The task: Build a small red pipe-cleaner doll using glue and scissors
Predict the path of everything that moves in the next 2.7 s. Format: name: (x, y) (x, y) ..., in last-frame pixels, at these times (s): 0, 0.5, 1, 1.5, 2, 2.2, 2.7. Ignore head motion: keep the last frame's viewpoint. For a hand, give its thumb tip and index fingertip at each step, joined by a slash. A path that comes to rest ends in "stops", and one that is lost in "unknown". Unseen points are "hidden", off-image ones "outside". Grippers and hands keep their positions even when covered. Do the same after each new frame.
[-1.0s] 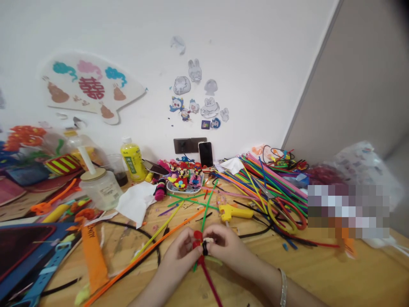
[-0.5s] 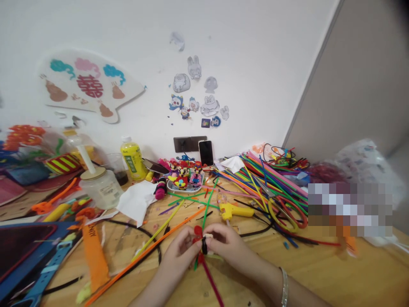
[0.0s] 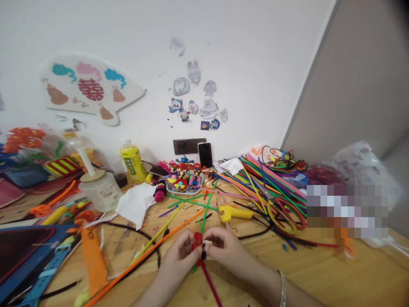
small red pipe-cleaner doll with pink head: (200, 246) (200, 245) (202, 244) (197, 240) stops
short black pipe-cleaner piece: (204, 252) (202, 245) (200, 246) (212, 236) (211, 234) (212, 237) (211, 233)
left hand: (206, 246)/(197, 250) (201, 238)/(201, 241) (200, 238)/(201, 236) (185, 233)/(190, 226) (174, 228)/(181, 221) (174, 232)/(180, 228) (180, 230)/(189, 226)
right hand: (206, 248)/(202, 248) (204, 236)/(203, 245) (206, 234)/(202, 245) (219, 230)/(214, 234) (221, 228)/(214, 233) (219, 231)/(211, 236) (208, 218)/(202, 223)

